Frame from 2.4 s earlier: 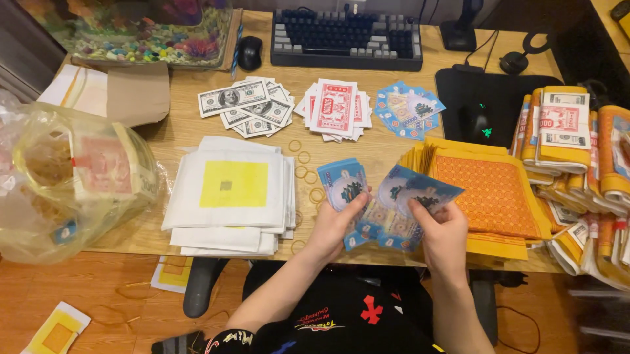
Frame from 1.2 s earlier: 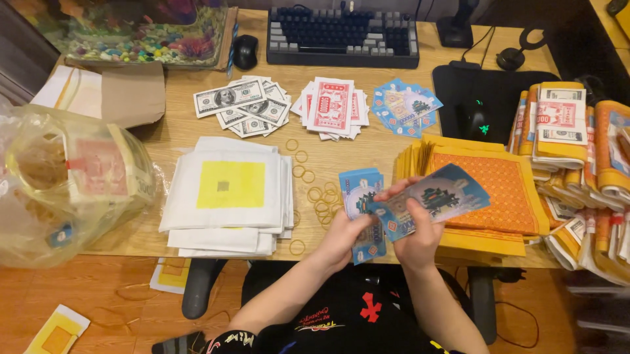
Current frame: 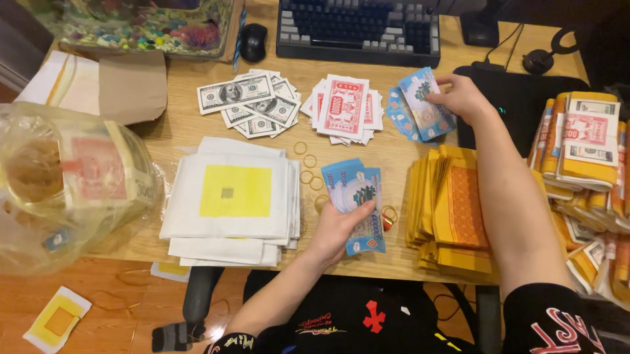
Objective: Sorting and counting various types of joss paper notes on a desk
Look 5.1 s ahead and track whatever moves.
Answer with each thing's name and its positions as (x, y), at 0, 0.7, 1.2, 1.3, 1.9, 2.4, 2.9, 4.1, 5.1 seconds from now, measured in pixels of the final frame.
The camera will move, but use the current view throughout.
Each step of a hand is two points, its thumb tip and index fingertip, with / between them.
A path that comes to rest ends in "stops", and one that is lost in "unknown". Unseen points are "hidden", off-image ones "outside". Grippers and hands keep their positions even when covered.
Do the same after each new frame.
thick stack of blue joss notes: (354, 205) (355, 216) (357, 216) (358, 216) (360, 216) (357, 216) (368, 222) (364, 222) (371, 230)
small bunch of blue joss notes: hidden hidden (451, 199) (435, 217) (399, 237) (414, 238) (424, 230) (412, 250) (436, 234)
left hand: (373, 203)/(369, 195) (373, 208)/(370, 197) (379, 211)/(380, 201) (379, 212)/(379, 201) (388, 220)/(382, 202) (381, 214)/(377, 203) (389, 216)/(387, 204) (387, 216)/(387, 210) (391, 223)/(392, 207)
right hand: (423, 97)/(434, 82) (359, 228)/(366, 202) (467, 198)/(470, 187) (441, 211)/(447, 198) (404, 212)/(406, 208) (414, 229)/(425, 200) (421, 217)/(422, 211) (393, 238)/(412, 216) (411, 239)/(407, 195)

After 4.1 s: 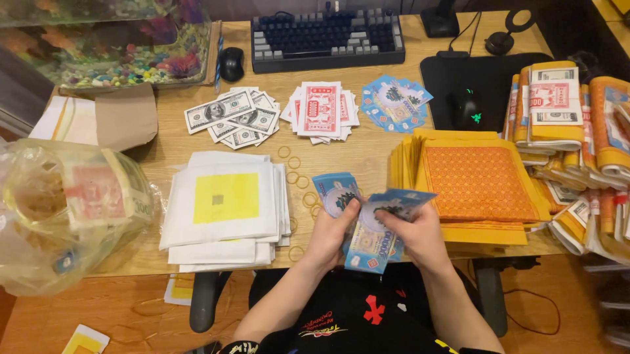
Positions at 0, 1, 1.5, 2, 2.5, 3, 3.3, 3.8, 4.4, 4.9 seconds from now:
thick stack of blue joss notes: (342, 208) (348, 214) (338, 207) (328, 196) (324, 196) (326, 206) (327, 202) (330, 204) (330, 206) (337, 209)
small bunch of blue joss notes: (386, 226) (392, 199) (414, 162) (419, 73) (396, 93) stops
small bunch of blue joss notes: hidden hidden hidden hidden hidden hidden (384, 171) (364, 209) (378, 213) (393, 200)
left hand: (361, 199)/(363, 195) (365, 204)/(365, 191) (348, 196)/(352, 189) (340, 187)/(341, 181) (339, 185)/(333, 182) (344, 193)/(341, 184) (340, 191)/(342, 183) (366, 212)/(356, 194) (356, 200)/(351, 192) (357, 199)/(355, 191)
right hand: (370, 219)/(385, 196) (375, 210)/(367, 172) (410, 153)/(382, 152) (424, 72)/(428, 72) (405, 91)/(421, 92) (337, 216)/(335, 181) (382, 175)/(385, 162) (360, 213)/(366, 201) (371, 215)/(383, 177) (382, 197)/(391, 185)

